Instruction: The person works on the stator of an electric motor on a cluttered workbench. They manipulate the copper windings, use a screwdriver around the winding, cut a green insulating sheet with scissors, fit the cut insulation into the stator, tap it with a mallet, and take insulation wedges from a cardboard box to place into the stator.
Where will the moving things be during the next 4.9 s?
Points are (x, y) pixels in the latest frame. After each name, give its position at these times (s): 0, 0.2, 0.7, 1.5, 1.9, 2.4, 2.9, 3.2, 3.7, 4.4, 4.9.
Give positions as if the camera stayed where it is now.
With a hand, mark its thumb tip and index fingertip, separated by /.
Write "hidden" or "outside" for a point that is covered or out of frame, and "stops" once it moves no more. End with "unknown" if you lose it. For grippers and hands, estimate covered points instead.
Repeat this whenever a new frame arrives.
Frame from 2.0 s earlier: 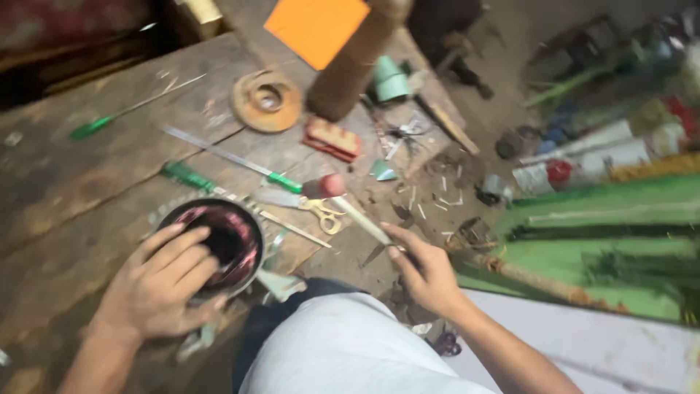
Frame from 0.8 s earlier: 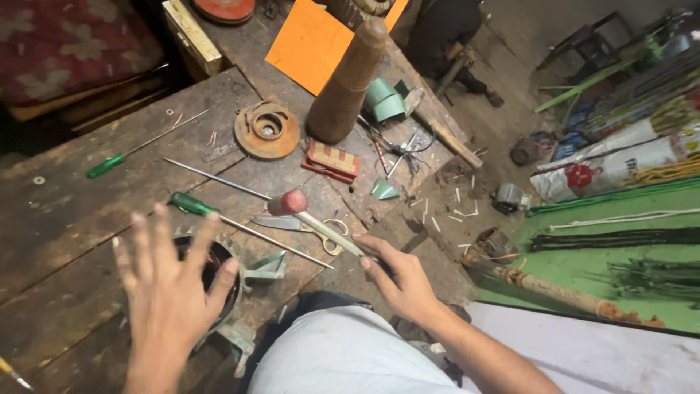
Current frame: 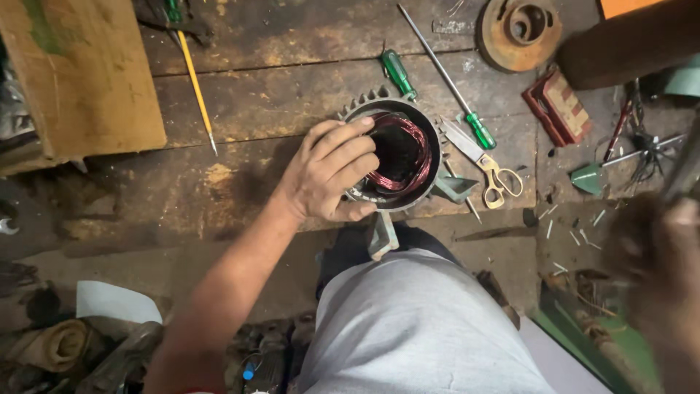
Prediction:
motor stator with copper windings: (392, 155) (380, 156) (376, 150) (372, 147) (377, 152) (379, 143) (382, 150) (380, 149) (382, 153) (387, 150) (391, 134)
red-headed mallet with metal handle: (685, 170) (475, 204) (564, 136) (501, 188) (461, 217) (609, 243) (396, 199) (464, 202) (489, 185) (521, 199) (520, 115)
left hand: (376, 202)/(372, 159) (367, 198)/(363, 165) (356, 187)/(355, 163) (353, 175)/(354, 159) (355, 177)/(355, 162) (377, 192)/(351, 119) (383, 193)/(357, 104) (361, 159)/(355, 108) (357, 154)/(353, 101) (359, 148)/(346, 89) (467, 29)/outside
right hand: (581, 257)/(582, 219) (544, 263)/(546, 233) (537, 244)/(546, 207) (499, 247)/(504, 206) (498, 256)/(502, 212) (509, 247)/(522, 199) (453, 238)/(456, 197) (511, 256)/(516, 219) (526, 240)/(519, 204) (578, 241)/(572, 204) (553, 160)/(555, 134)

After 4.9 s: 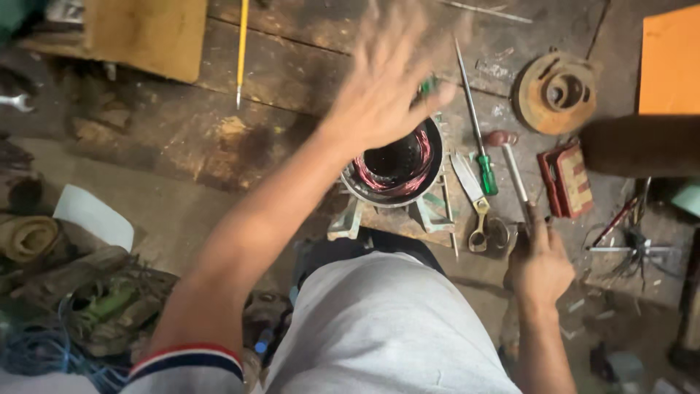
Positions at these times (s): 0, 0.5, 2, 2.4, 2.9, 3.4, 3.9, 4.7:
cardboard box of insulation scraps: (131, 33) (131, 33) (131, 33) (131, 33) outside (186, 88) (188, 95) (181, 85)
left hand: (464, 75)/outside (530, 173)/(550, 89) outside outside (81, 25)/outside (121, 212)/(126, 184) (136, 225)/(140, 197) (136, 224)/(144, 198)
right hand: (524, 227)/(534, 204) (532, 221)/(544, 196) (504, 253)/(517, 247) (462, 236)/(474, 231) (429, 247)/(437, 240) (373, 238)/(373, 226) (186, 132)/(167, 112) (44, 114)/(71, 92)

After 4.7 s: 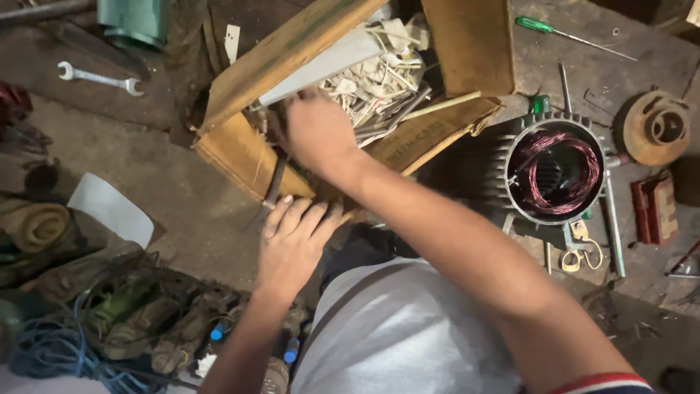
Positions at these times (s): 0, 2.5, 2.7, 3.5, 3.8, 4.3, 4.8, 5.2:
cardboard box of insulation scraps: (350, 93) (650, 201) stops
white cotton tape strip: hidden hidden outside outside (631, 391) (634, 393) (637, 390) outside
small roll of white tape: hidden hidden hidden (584, 249) (606, 217) (634, 208) (641, 226) (635, 220)
brass-handled scissors: (579, 232) (579, 232) (579, 232) (563, 265) (582, 288) (639, 291) (675, 281) (625, 274)

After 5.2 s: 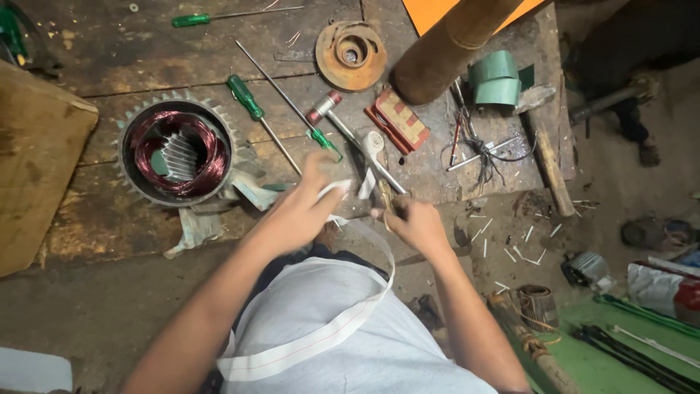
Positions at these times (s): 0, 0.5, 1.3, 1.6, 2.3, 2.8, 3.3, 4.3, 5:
cardboard box of insulation scraps: (42, 159) (42, 159) outside outside outside outside outside outside outside
white cotton tape strip: (366, 306) (285, 278) hidden hidden hidden hidden hidden hidden hidden
brass-handled scissors: (383, 192) (349, 165) (261, 172) stops
left hand: (335, 193)/(326, 163) outside outside outside outside outside outside outside outside
right hand: (373, 212)/(393, 215) (354, 180)/(360, 172) outside outside outside outside outside outside outside

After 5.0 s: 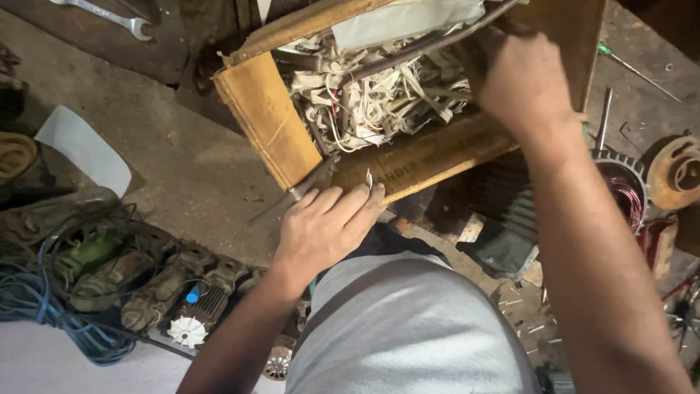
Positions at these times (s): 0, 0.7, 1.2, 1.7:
cardboard box of insulation scraps: (394, 88) (391, 82) (382, 76) (385, 85)
brown sleeving tube: (421, 49) (363, 131) (354, 206) (378, 196)
pale wooden stick: (532, 98) (490, 134) (468, 186) hidden
left hand: (377, 205)/(377, 186) (372, 201)/(375, 183) (355, 203)/(348, 195) (372, 204)/(375, 189)
right hand: (466, 57)/(482, 48) (362, 133)/(362, 69) (349, 154)/(335, 82) (433, 48)/outside

